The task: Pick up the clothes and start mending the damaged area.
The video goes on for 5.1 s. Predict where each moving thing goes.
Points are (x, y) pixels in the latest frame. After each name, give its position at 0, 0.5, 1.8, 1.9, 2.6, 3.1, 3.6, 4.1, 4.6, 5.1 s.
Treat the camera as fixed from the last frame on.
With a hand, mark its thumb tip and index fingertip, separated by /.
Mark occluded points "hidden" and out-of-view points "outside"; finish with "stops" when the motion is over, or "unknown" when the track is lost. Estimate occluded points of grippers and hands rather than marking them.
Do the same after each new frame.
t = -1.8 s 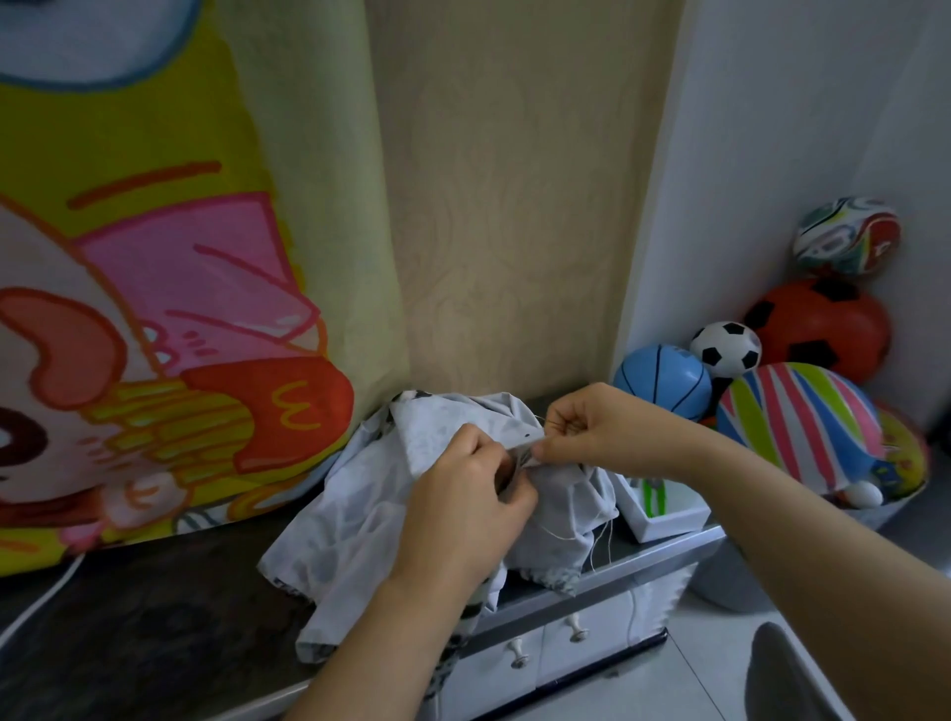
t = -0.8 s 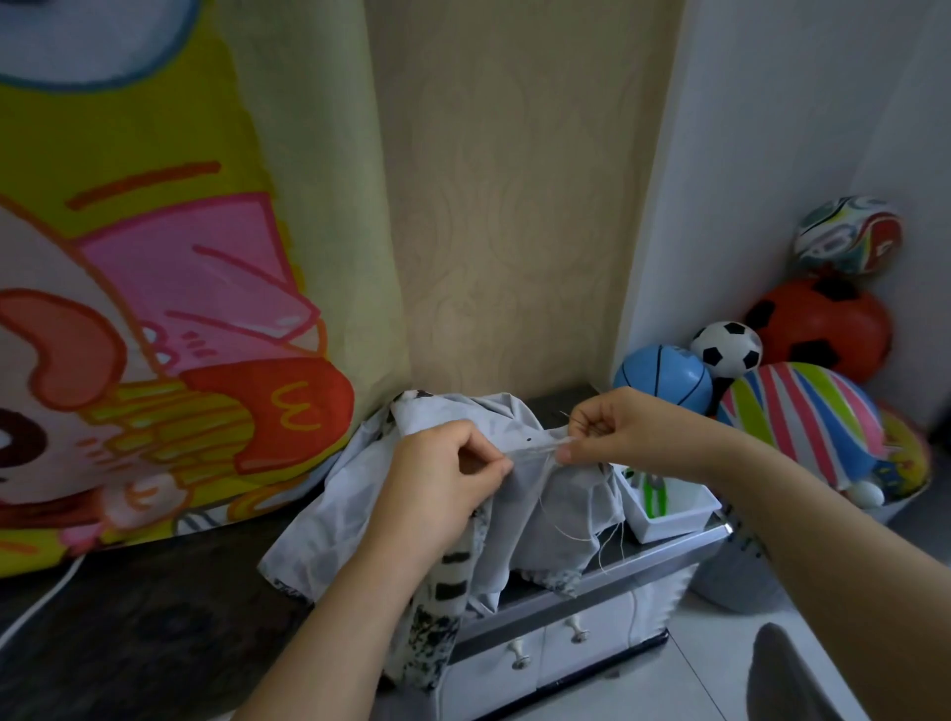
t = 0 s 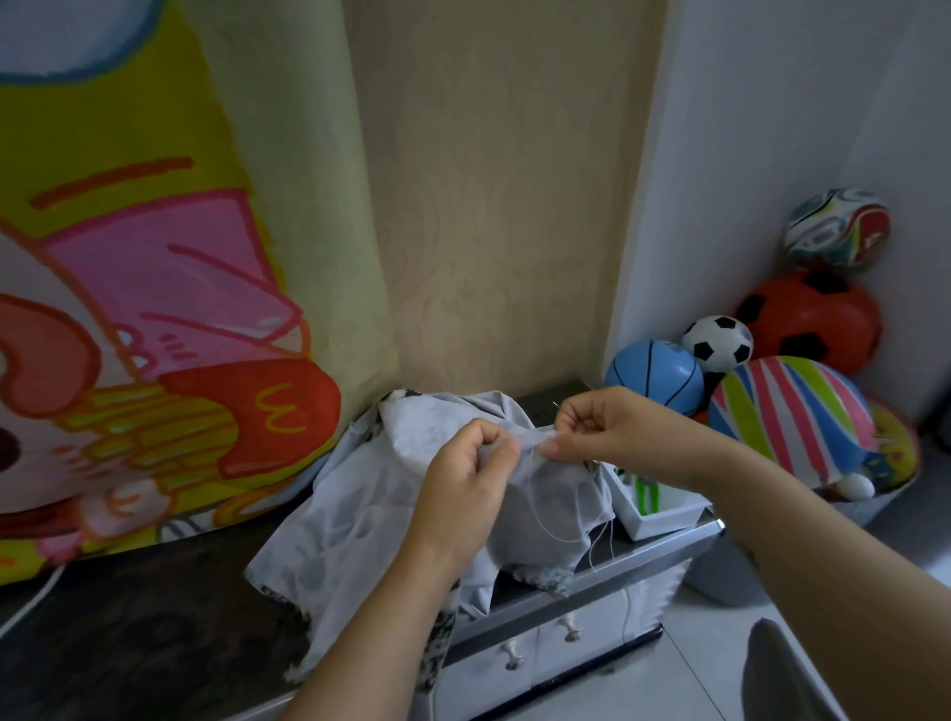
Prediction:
sewing needle with white thread: (560, 407) (575, 397) (533, 461) (533, 460) (515, 444) (519, 437) (524, 434) (591, 349) (572, 413) (609, 405)
left hand: (519, 434)/(516, 461) (514, 440)/(521, 449) (514, 438)/(521, 443) (518, 440)/(524, 446) (496, 431)/(511, 435) (517, 437)/(527, 445) (526, 445)/(533, 452) (520, 442)/(529, 450) (525, 447)/(527, 458) (517, 447)/(516, 459)
right hand: (537, 447)/(558, 453) (586, 400)/(572, 415) (537, 462)/(537, 479) (535, 461)/(533, 474) (525, 463)/(498, 456) (538, 406)/(547, 427) (512, 426)/(517, 450) (570, 357)/(563, 372) (588, 425)/(592, 429) (618, 404)/(617, 413)

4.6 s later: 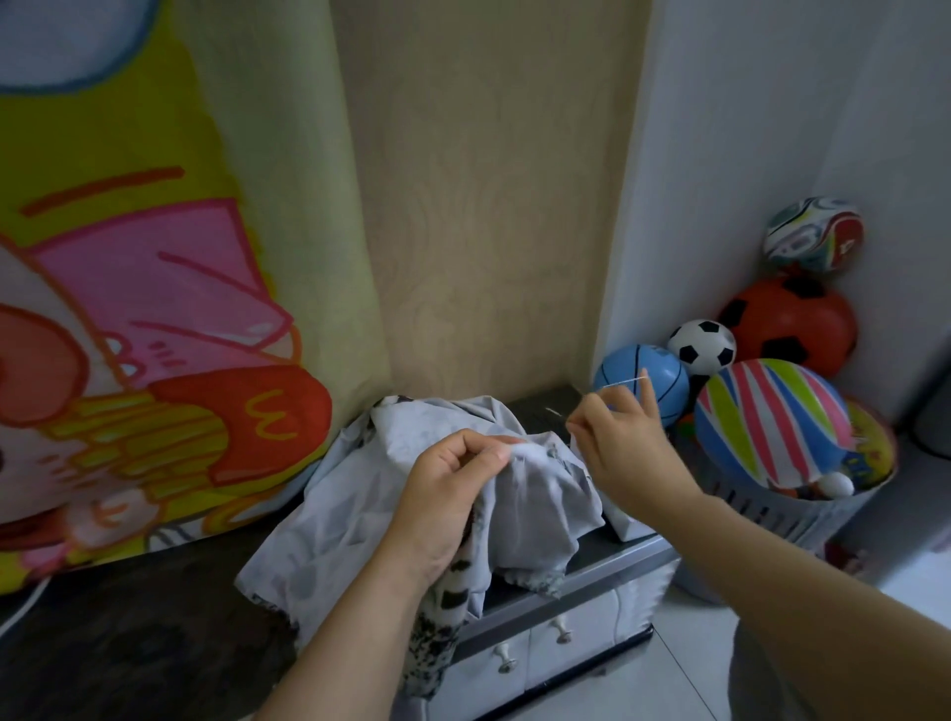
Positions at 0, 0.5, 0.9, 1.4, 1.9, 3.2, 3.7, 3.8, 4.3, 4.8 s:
sewing needle with white thread: (560, 416) (597, 408) (524, 416) (575, 367) (574, 370) (526, 450) (517, 450) (515, 450) (498, 434) (492, 432)
left hand: (514, 450)/(516, 461) (507, 450)/(506, 462) (515, 457)/(518, 468) (515, 458)/(510, 474) (511, 448)/(511, 464) (495, 462)/(500, 468) (493, 467)/(502, 473) (492, 467)/(502, 473) (481, 449)/(508, 450) (498, 439)/(517, 433)
right hand: (577, 428)/(580, 432) (606, 407)/(605, 416) (526, 434)/(542, 438) (554, 380)/(553, 386) (561, 384)/(565, 393) (531, 445)/(513, 458) (523, 444)/(503, 455) (524, 445)/(500, 456) (506, 431)/(494, 426) (487, 436)/(488, 440)

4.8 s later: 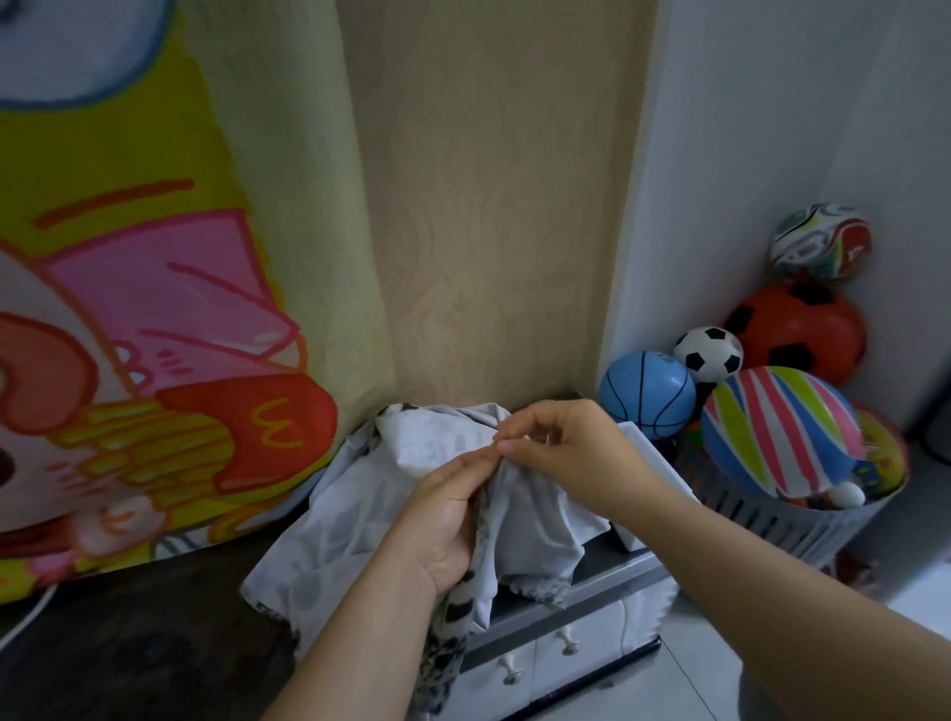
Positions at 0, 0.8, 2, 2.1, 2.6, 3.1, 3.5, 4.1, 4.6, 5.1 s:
sewing needle with white thread: (498, 442) (530, 425) (505, 458) (503, 455) (505, 461) (507, 466) (510, 485) (540, 457) (564, 435) (526, 487)
left hand: (503, 448)/(523, 443) (505, 450)/(516, 457) (502, 444)/(517, 450) (500, 443)/(516, 450) (488, 436)/(497, 448) (499, 440)/(514, 447) (491, 434)/(504, 444) (494, 456)/(506, 462) (496, 460)/(503, 465) (500, 462)/(504, 465)
right hand: (492, 446)/(493, 449) (507, 454)/(509, 443) (493, 454)/(503, 462) (498, 449)/(509, 463) (554, 557)/(557, 549) (495, 462)/(512, 463) (498, 479)/(510, 489) (528, 475)/(524, 474) (556, 441)/(558, 456) (544, 480)/(527, 507)

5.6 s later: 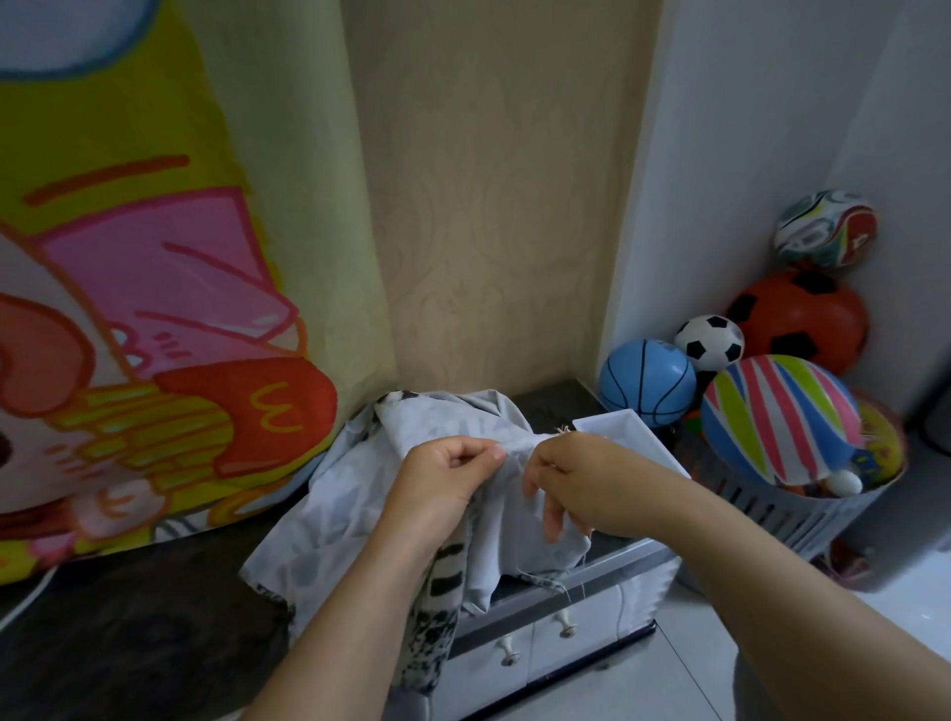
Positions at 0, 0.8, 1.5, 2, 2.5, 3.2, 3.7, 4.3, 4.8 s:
sewing needle with white thread: (526, 467) (516, 447) (508, 435) (566, 355) (555, 372) (606, 340) (559, 354) (553, 456) (549, 463)
left hand: (502, 445)/(508, 448) (494, 436)/(505, 436) (504, 445)/(518, 445) (509, 452)/(518, 460) (513, 461)/(514, 472) (511, 464)/(517, 475) (514, 459)/(520, 472) (515, 468)/(519, 474) (529, 473)/(531, 479)
right hand: (533, 466)/(524, 490) (516, 442)/(520, 446) (502, 425)/(515, 448) (561, 349)/(553, 361) (562, 380)/(560, 391) (586, 340)/(587, 341) (552, 359)/(563, 365) (554, 466)/(566, 461) (556, 458)/(542, 462)

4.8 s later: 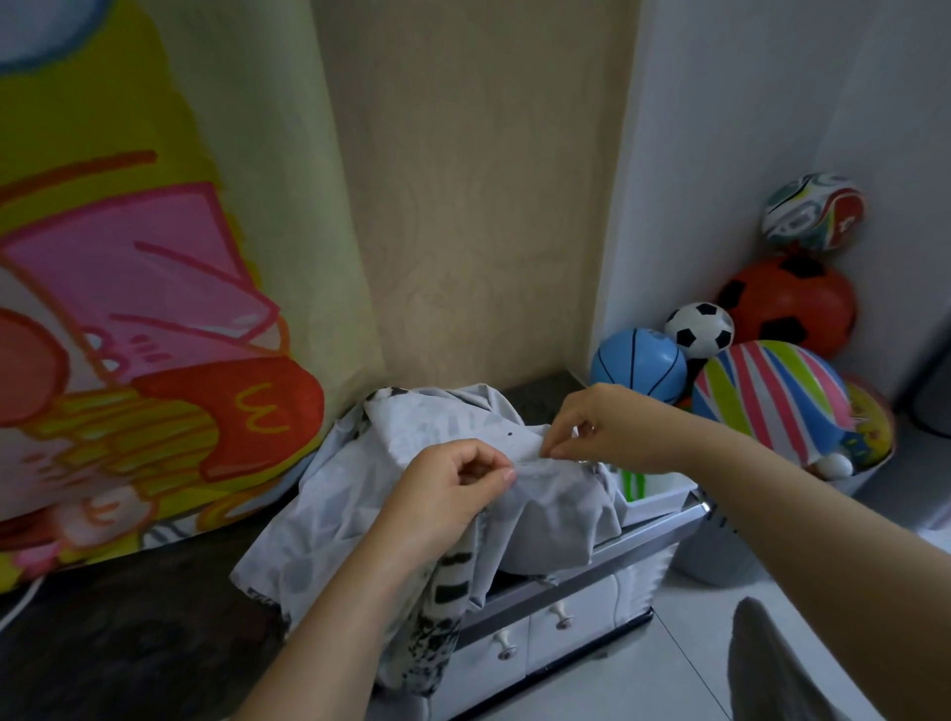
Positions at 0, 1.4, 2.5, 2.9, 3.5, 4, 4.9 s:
sewing needle with white thread: (538, 456) (507, 452) (514, 452) (595, 284) (510, 446) (537, 403) (534, 434)
left hand: (517, 468)/(519, 473) (509, 469)/(515, 476) (497, 447)/(507, 460) (492, 448)/(502, 465) (495, 445)/(507, 456) (477, 439)/(486, 453) (479, 457)/(481, 464)
right hand: (544, 451)/(531, 456) (508, 444)/(492, 441) (502, 457)/(508, 450) (581, 295)/(607, 320) (498, 442)/(510, 453) (531, 390)/(553, 399) (525, 443)/(536, 446)

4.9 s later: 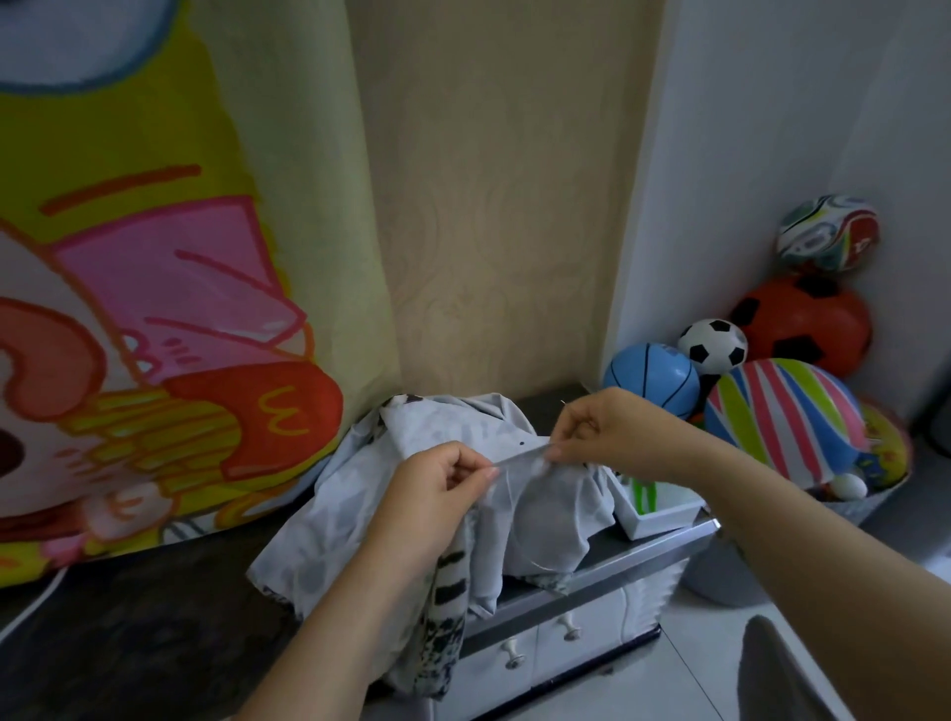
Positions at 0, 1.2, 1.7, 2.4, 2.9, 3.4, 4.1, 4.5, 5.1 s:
sewing needle with white thread: (550, 444) (518, 493) (510, 466) (512, 443) (595, 362) (566, 402) (556, 400) (622, 338) (657, 285)
left hand: (495, 465)/(497, 472) (498, 464)/(505, 469) (505, 460)/(512, 469) (510, 459)/(516, 465) (515, 470)/(521, 476) (508, 470)/(518, 481) (512, 470)/(517, 478) (513, 468)/(519, 479) (509, 462)/(518, 468)
right hand: (541, 453)/(551, 456) (529, 486)/(529, 516) (514, 466)/(514, 500) (530, 417)/(527, 431) (589, 356)/(578, 383) (570, 401)/(570, 416) (541, 455)/(581, 435) (574, 360)/(624, 363) (628, 314)/(629, 333)

